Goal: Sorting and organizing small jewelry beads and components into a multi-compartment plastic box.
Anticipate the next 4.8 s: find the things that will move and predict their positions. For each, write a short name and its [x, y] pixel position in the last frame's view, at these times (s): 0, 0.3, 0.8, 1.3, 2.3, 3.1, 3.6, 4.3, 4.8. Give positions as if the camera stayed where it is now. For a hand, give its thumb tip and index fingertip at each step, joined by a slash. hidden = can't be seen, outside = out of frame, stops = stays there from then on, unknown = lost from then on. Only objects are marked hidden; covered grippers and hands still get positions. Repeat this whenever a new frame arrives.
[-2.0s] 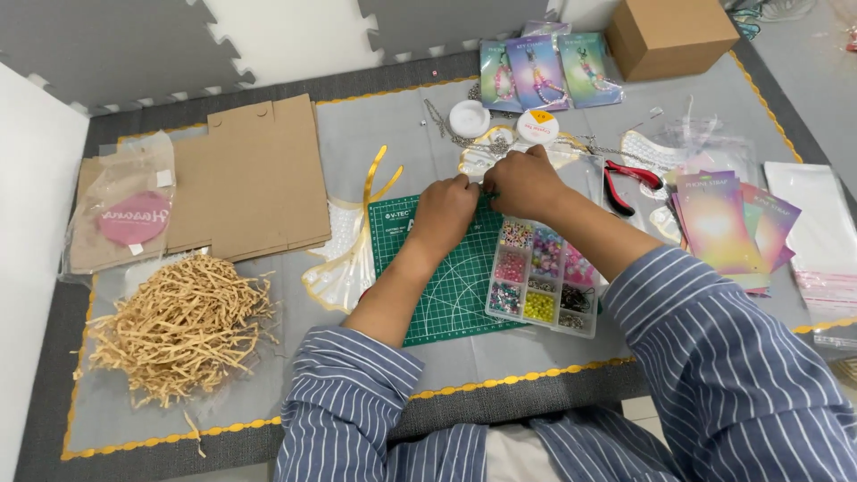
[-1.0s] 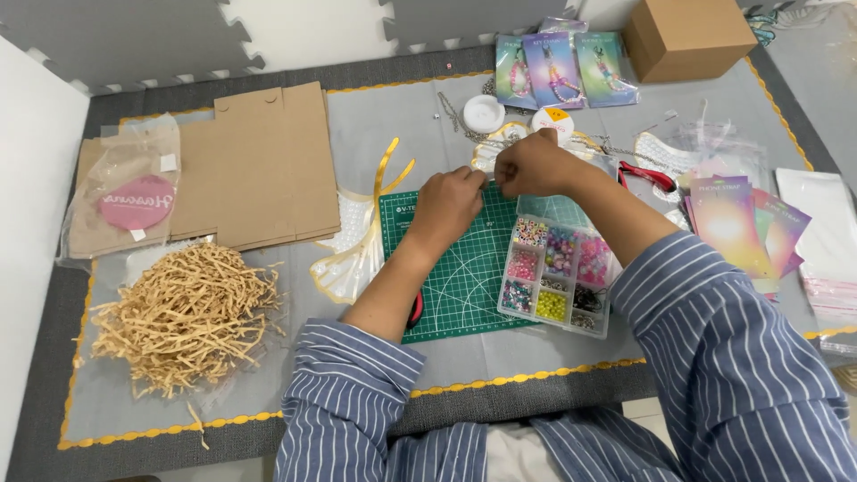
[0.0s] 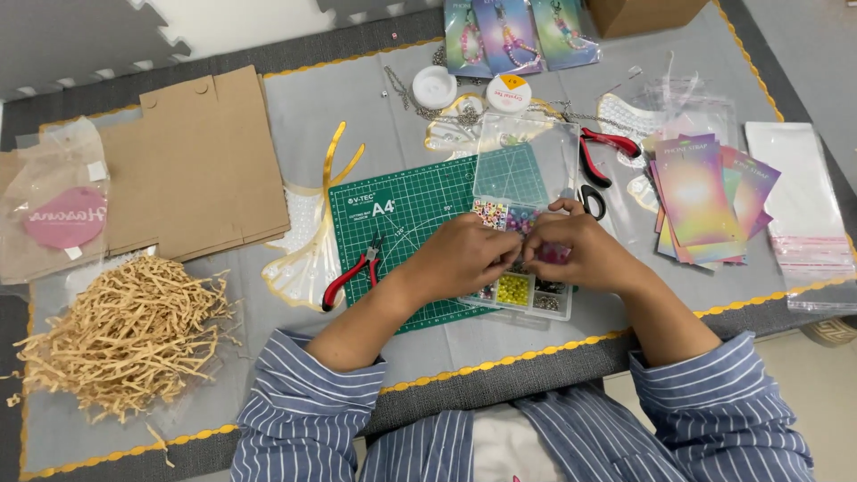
left hand: [507, 264]/[512, 259] [508, 264]/[518, 252] [507, 245]/[520, 234] [469, 210]/[478, 204] [463, 170]/[461, 168] [463, 151]/[468, 154] [515, 253]/[523, 255] [443, 180]/[443, 174] [498, 211]/[491, 210]
right hand: [523, 266]/[530, 258] [544, 256]/[552, 251] [524, 268]/[533, 260] [522, 265]/[528, 264] [548, 241]/[550, 239] stops

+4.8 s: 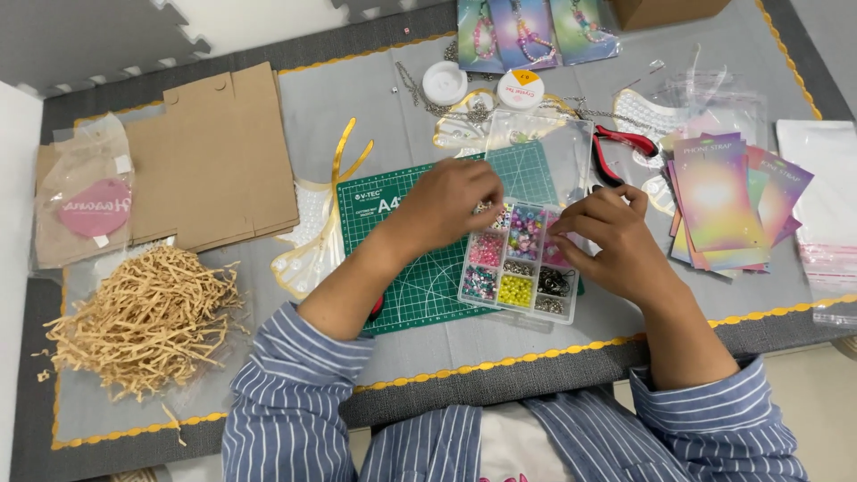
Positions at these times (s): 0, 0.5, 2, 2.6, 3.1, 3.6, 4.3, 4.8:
clear plastic compartment bead box: [526, 240] [526, 240] [526, 240] [526, 240] [526, 240] [526, 240] [526, 240] [546, 237]
left hand: [500, 207]/[493, 206] [502, 244]/[494, 239] [470, 211]/[466, 207] [448, 206]/[446, 202] [483, 272]/[483, 272] [478, 250]/[480, 247] [446, 204]/[459, 193] [487, 229]/[503, 192]
right hand: [552, 238]/[557, 237] [554, 238]/[557, 237] [550, 241]/[554, 239] [550, 240]/[554, 237] [549, 237]/[552, 232] [567, 221]/[568, 215] [575, 220]/[590, 191] [604, 225]/[616, 193]

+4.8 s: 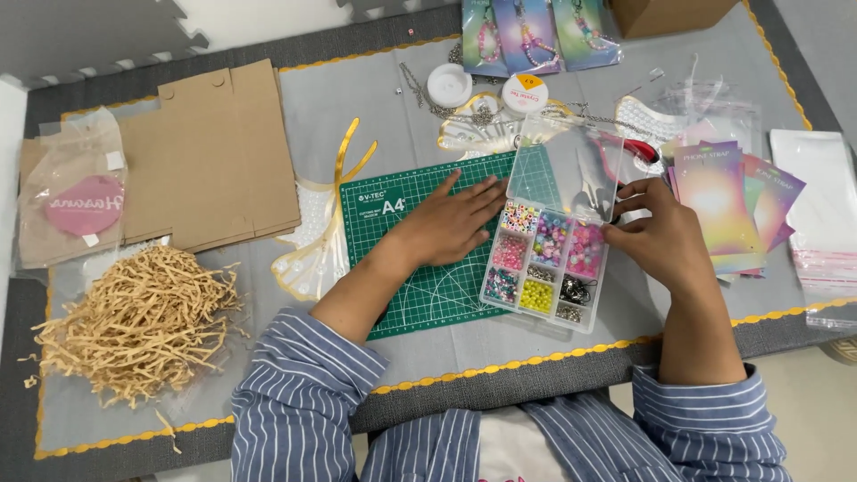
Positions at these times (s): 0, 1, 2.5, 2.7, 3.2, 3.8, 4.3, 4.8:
clear plastic compartment bead box: [552, 244] [507, 256] [474, 234] [473, 235] [469, 235] [464, 238] [478, 249] [465, 250]
left hand: [492, 235]/[508, 198] [365, 234]/[367, 214] [448, 252]/[444, 246] [445, 246]/[447, 248] [422, 245]/[414, 207] [414, 246]/[408, 206] [430, 258]/[424, 218] [413, 263]/[413, 227]
right hand: [609, 233]/[621, 202] [558, 226]/[566, 196] [558, 174]/[546, 164] [586, 155]/[576, 146] [577, 164]/[568, 154] [579, 164]/[570, 155] [539, 168]/[534, 153] [523, 134]/[519, 129]

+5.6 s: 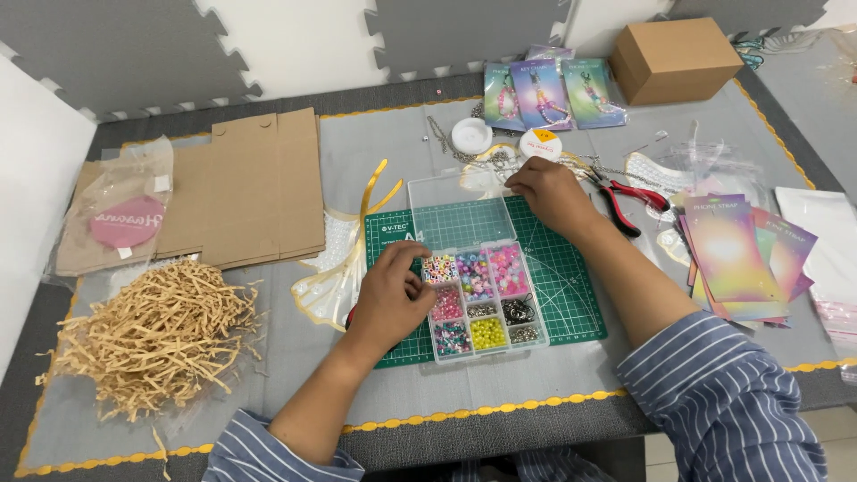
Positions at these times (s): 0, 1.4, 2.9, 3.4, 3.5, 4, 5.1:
left hand: [425, 288]/[429, 257] [409, 249]/[413, 234] [430, 265]/[417, 237] [424, 259]/[420, 232] stops
right hand: [515, 183]/[512, 182] [499, 199]/[494, 188] [536, 187]/[530, 175] [556, 184]/[557, 177] [558, 177]/[558, 170] [450, 270]/[447, 263] [464, 268]/[462, 262]

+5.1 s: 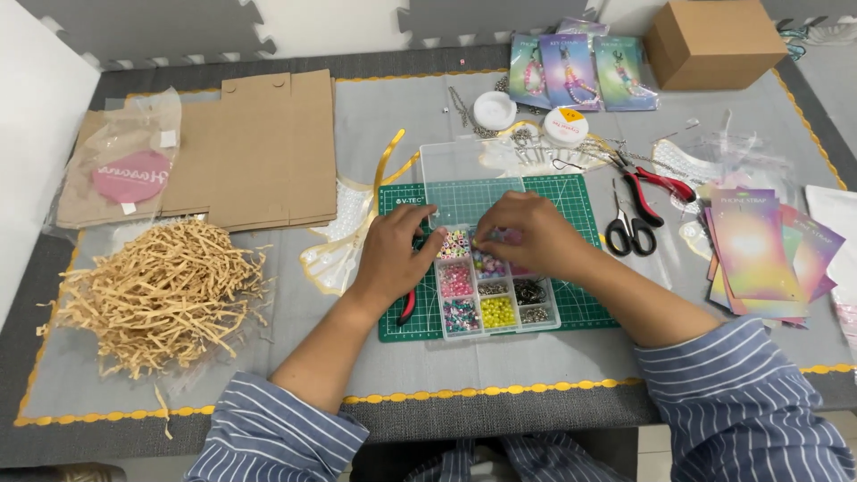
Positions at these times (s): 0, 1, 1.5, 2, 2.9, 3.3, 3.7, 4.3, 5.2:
small pink bead: [462, 60] [462, 60] [462, 60] [462, 60] [462, 60] [462, 60] [452, 66] [437, 75] hidden
right hand: [481, 247]/[480, 240] [576, 159]/[578, 159] [537, 267]/[532, 269] [533, 292]/[530, 295] [453, 117]/[449, 113] [448, 121]/[448, 117] [452, 84]/[446, 80] [453, 94]/[446, 81] [458, 231]/[445, 212]

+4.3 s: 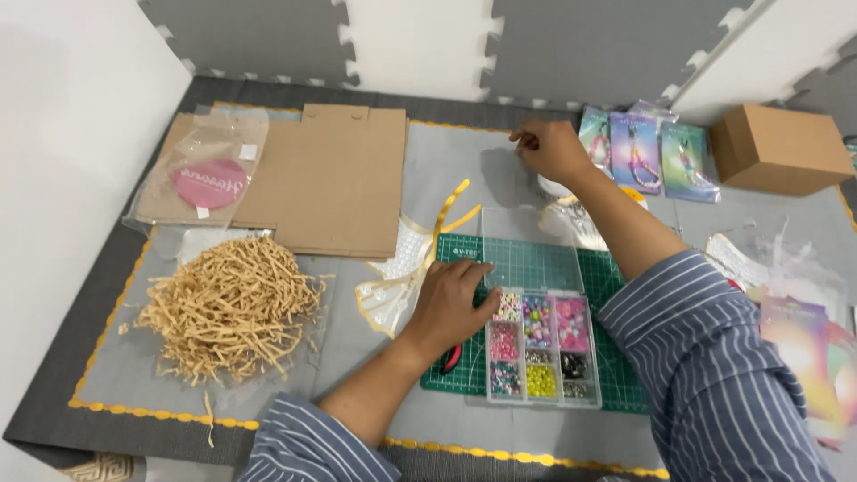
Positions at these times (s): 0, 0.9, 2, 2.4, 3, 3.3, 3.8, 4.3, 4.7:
clear plastic compartment bead box: [538, 329] [538, 329] [538, 329] [538, 329] [542, 322] [545, 325] [557, 348] [549, 349] [547, 349]
left hand: [498, 291]/[493, 269] [497, 293]/[499, 267] [497, 282]/[501, 271] [480, 266]/[495, 257] [485, 274]/[499, 260] [501, 278]/[499, 246] [532, 395]/[536, 369] [522, 418]/[530, 391] [540, 424]/[557, 369]
right hand: [522, 155]/[517, 142] [519, 302]/[510, 283] [505, 381]/[493, 319] [588, 313]/[572, 289] [605, 293]/[602, 271] [596, 293]/[609, 254] [618, 394]/[606, 396] [598, 418]/[590, 414] [550, 410]/[549, 372]

